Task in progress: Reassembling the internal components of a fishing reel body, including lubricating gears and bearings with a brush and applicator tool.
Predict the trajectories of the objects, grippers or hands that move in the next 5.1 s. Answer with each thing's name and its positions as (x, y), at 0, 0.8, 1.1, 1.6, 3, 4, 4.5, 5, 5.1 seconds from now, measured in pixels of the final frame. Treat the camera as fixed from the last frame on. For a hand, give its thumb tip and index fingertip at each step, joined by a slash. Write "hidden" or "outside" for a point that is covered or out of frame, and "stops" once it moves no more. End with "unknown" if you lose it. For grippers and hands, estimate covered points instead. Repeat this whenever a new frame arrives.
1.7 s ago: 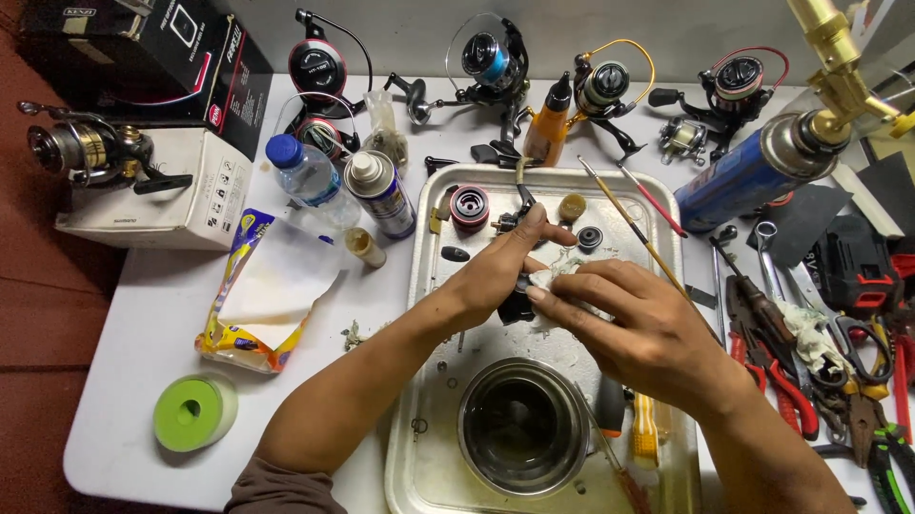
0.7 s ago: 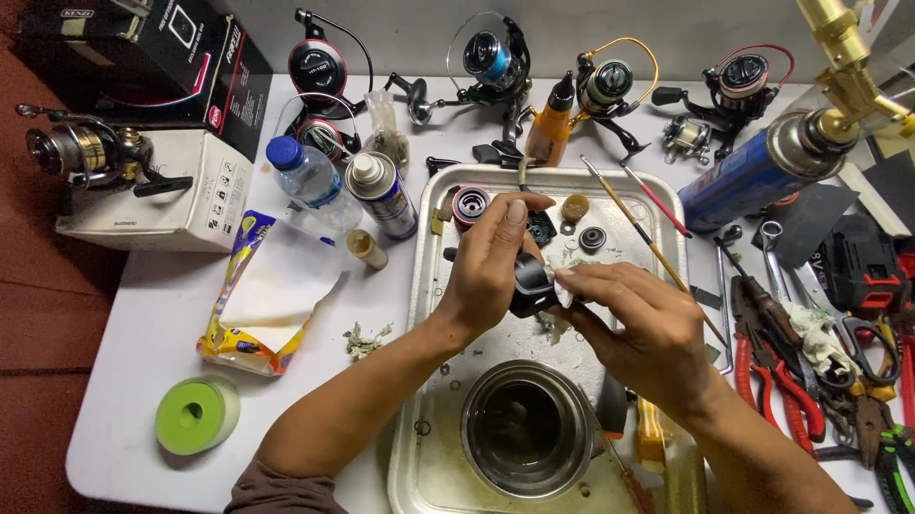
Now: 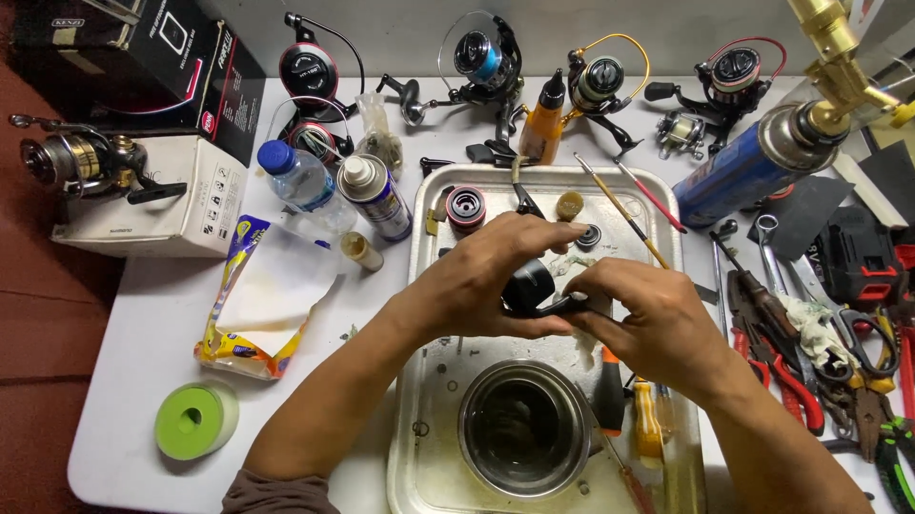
black reel rotor: (532, 288) (553, 294) (548, 295) (527, 285) (531, 286) (530, 284) (524, 278) (532, 272) (534, 268)
crumpled white tissue: (583, 317) (590, 273) (582, 296) (570, 272) (547, 286) (570, 292) (564, 289) (575, 270) (589, 256)
left hand: (578, 331)/(586, 226) (577, 324)/(601, 269) (576, 324)/(593, 239) (556, 321)/(566, 193) (537, 262)/(541, 210) (563, 311)/(556, 227) (575, 297)/(571, 239) (573, 313)/(575, 213) (568, 300)/(558, 201)
right hand: (573, 310)/(573, 292) (580, 319)/(580, 307) (586, 298)/(590, 299) (571, 314)/(555, 286) (550, 315)/(560, 261) (572, 285)/(573, 286) (592, 286)/(559, 264) (596, 288)/(585, 263) (603, 273)/(589, 248)

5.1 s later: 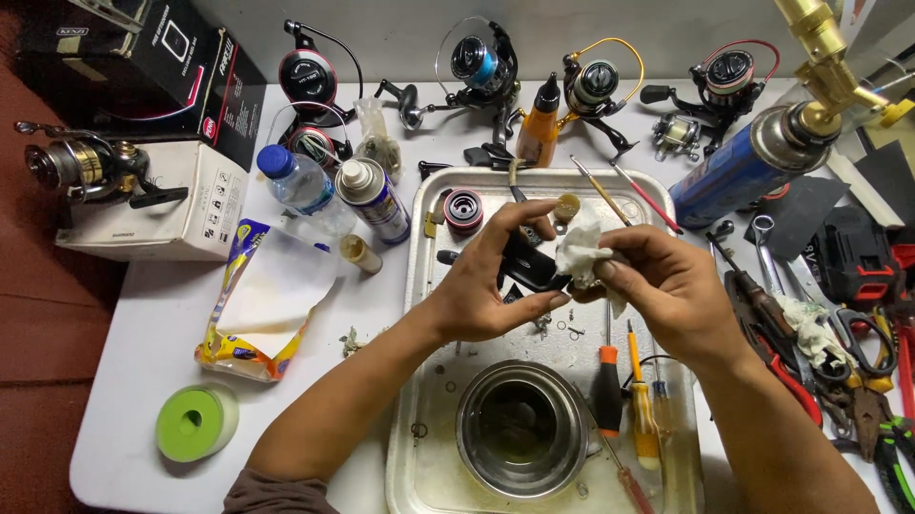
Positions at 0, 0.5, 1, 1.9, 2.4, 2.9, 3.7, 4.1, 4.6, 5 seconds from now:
black reel rotor: (529, 266) (537, 277) (560, 261) (528, 221) (511, 218) (468, 259) (464, 279) (472, 283) (512, 292) (509, 300)
crumpled white tissue: (583, 254) (577, 266) (599, 238) (653, 276) (636, 388) (644, 398) stops
small metal pin with spring: hidden hidden hidden (534, 277) (534, 277) (534, 277) (534, 277) (547, 278) (567, 281) (558, 284)
left hand: (564, 297)/(552, 200) (554, 289)/(569, 232) (575, 305)/(562, 217) (538, 252)/(524, 176) (528, 252)/(504, 191) (492, 289)/(488, 218) (468, 311)/(470, 238) (485, 318)/(481, 243) (535, 318)/(541, 273) (528, 328)/(533, 280)
right hand: (598, 270)/(584, 247) (575, 267)/(569, 249) (601, 249)/(590, 239) (661, 268)/(660, 265) (621, 380)/(640, 376) (595, 337)/(598, 321) (559, 283)/(551, 263) (560, 284)/(544, 269) (576, 292)/(575, 279) (576, 294)/(565, 282)

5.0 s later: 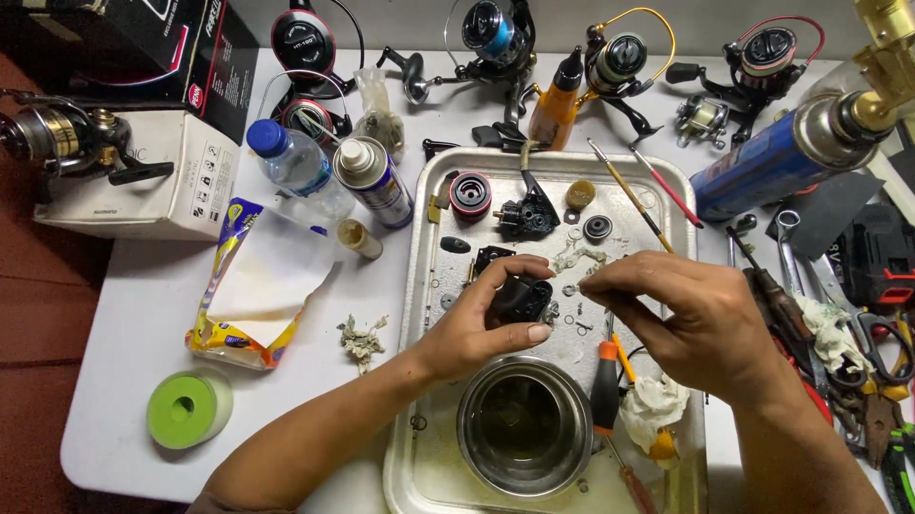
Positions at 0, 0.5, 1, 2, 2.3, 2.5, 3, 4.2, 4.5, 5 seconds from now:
black reel rotor: (520, 300) (488, 275) (505, 294) (560, 277) (562, 280) (565, 276) (564, 279) (557, 270) stops
small metal pin with spring: (578, 288) (633, 271) (623, 279) (620, 261) (606, 267) (601, 268) (593, 269) (556, 248) hidden hidden
left hand: (541, 332)/(546, 278) (505, 307)/(508, 238) (501, 326)/(530, 265) (558, 306)/(582, 243) (565, 304)/(578, 238) (566, 302)/(577, 244) (571, 304)/(576, 247) (542, 255)/(543, 249) (490, 211)/(500, 219) (524, 240)/(528, 237)
right hand: (595, 299)/(585, 286) (641, 273)/(652, 284) (631, 289)/(644, 273) (626, 267)/(640, 263) (609, 273)/(619, 260) (605, 275)/(615, 266) (601, 285)/(611, 271) (641, 246)/(652, 241) (739, 200)/(748, 209) (666, 206)/(674, 187)

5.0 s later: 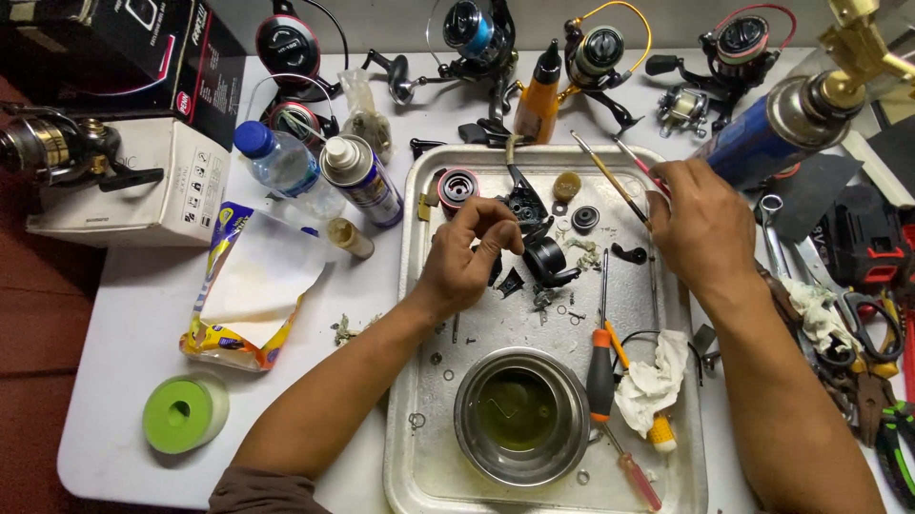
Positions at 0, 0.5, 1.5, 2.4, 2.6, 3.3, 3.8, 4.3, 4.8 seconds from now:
red-handled small brush: (645, 170) (656, 155) (554, 276) (597, 263) (599, 261) (583, 270) (603, 257) (593, 270) (576, 265)
left hand: (510, 229)/(515, 227) (512, 236)/(516, 236) (499, 220)/(503, 233) (509, 235)/(506, 235) (508, 235)/(507, 235) (508, 238)/(509, 243) (512, 241)/(512, 244) (504, 233)/(506, 241) (502, 230)/(502, 242)
right hand: (650, 193)/(657, 174) (662, 191)/(674, 175) (551, 294)/(537, 289) (590, 277)/(575, 259) (594, 266)/(578, 257) (581, 276)/(565, 272) (601, 263)/(578, 258) (585, 279)/(571, 268) (571, 277)/(564, 262)

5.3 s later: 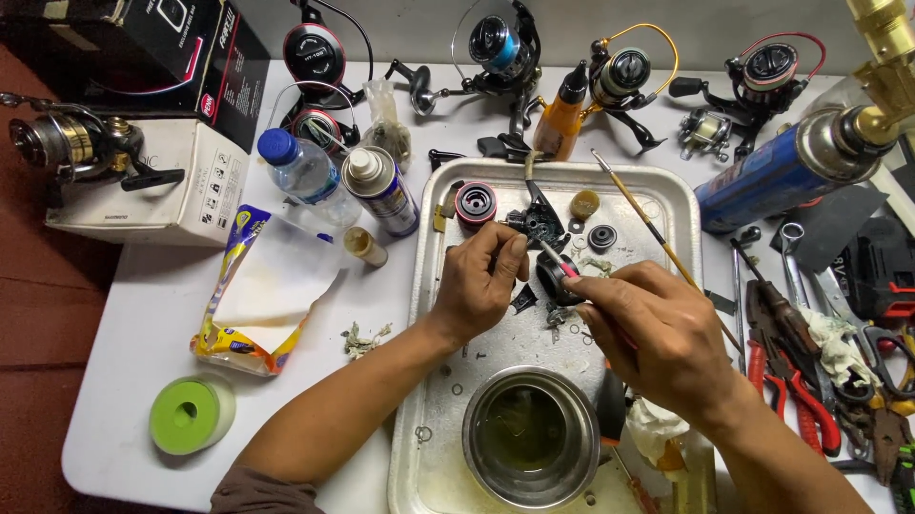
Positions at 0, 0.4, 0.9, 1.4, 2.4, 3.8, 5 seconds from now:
red-handled small brush: (583, 287) (587, 280) (617, 227) (590, 254) (625, 261) (633, 316) (641, 321)
left hand: (521, 245)/(521, 260) (520, 243)/(522, 261) (529, 257)/(530, 273) (547, 269)/(544, 287) (549, 300)/(553, 216) (535, 288)/(548, 215) (539, 294)/(550, 217)
right hand: (580, 311)/(573, 278) (586, 308)/(576, 277) (597, 280)/(594, 251) (578, 285)/(570, 283) (609, 280)/(586, 273) (635, 328)/(604, 305) (641, 325)/(614, 313)

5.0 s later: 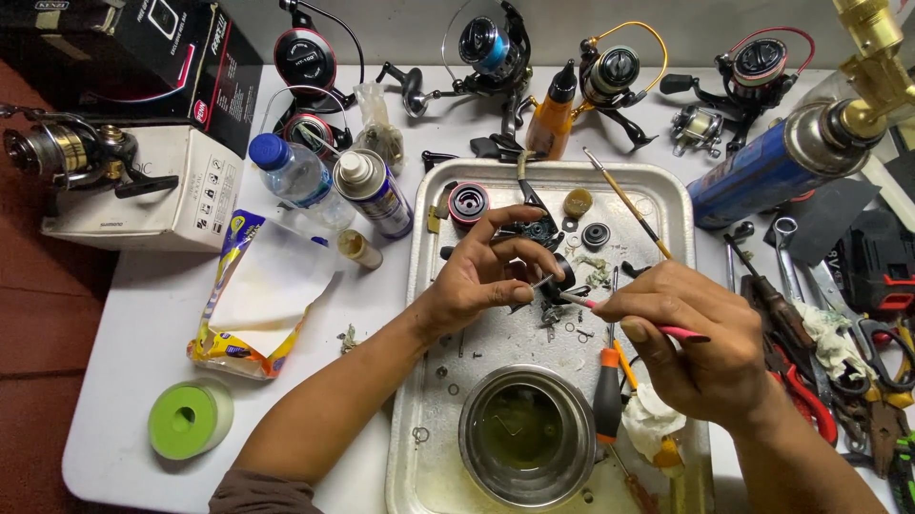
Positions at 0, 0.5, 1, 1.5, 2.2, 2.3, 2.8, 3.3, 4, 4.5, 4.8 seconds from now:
red-handled small brush: (629, 318) (621, 302) (619, 304) (624, 295) (626, 294) (628, 297) (630, 305) (635, 301) (668, 191) (658, 181) (653, 183)
small metal pin with spring: (542, 283) (562, 290) (560, 292) (562, 290) (562, 289) (558, 286) (544, 267) (543, 266) (536, 261) (535, 268) (534, 269)
left hand: (530, 293)/(540, 216) (560, 304)/(560, 270) (560, 306)/(562, 272) (564, 310)/(557, 268) (565, 309)/(546, 255) (560, 302)/(540, 241) (535, 279)/(520, 190) (533, 278)/(520, 190) (525, 273)/(514, 187) (521, 279)/(523, 190) (523, 280)/(519, 184)
right hand: (629, 321)/(603, 310) (603, 307)/(598, 306) (606, 307)/(593, 301) (611, 296)/(596, 294) (614, 297)/(599, 292) (626, 301)/(597, 293) (626, 313)/(597, 296) (630, 310)/(601, 300) (664, 214)/(683, 181) (677, 198)/(682, 201) (672, 199)/(675, 198)

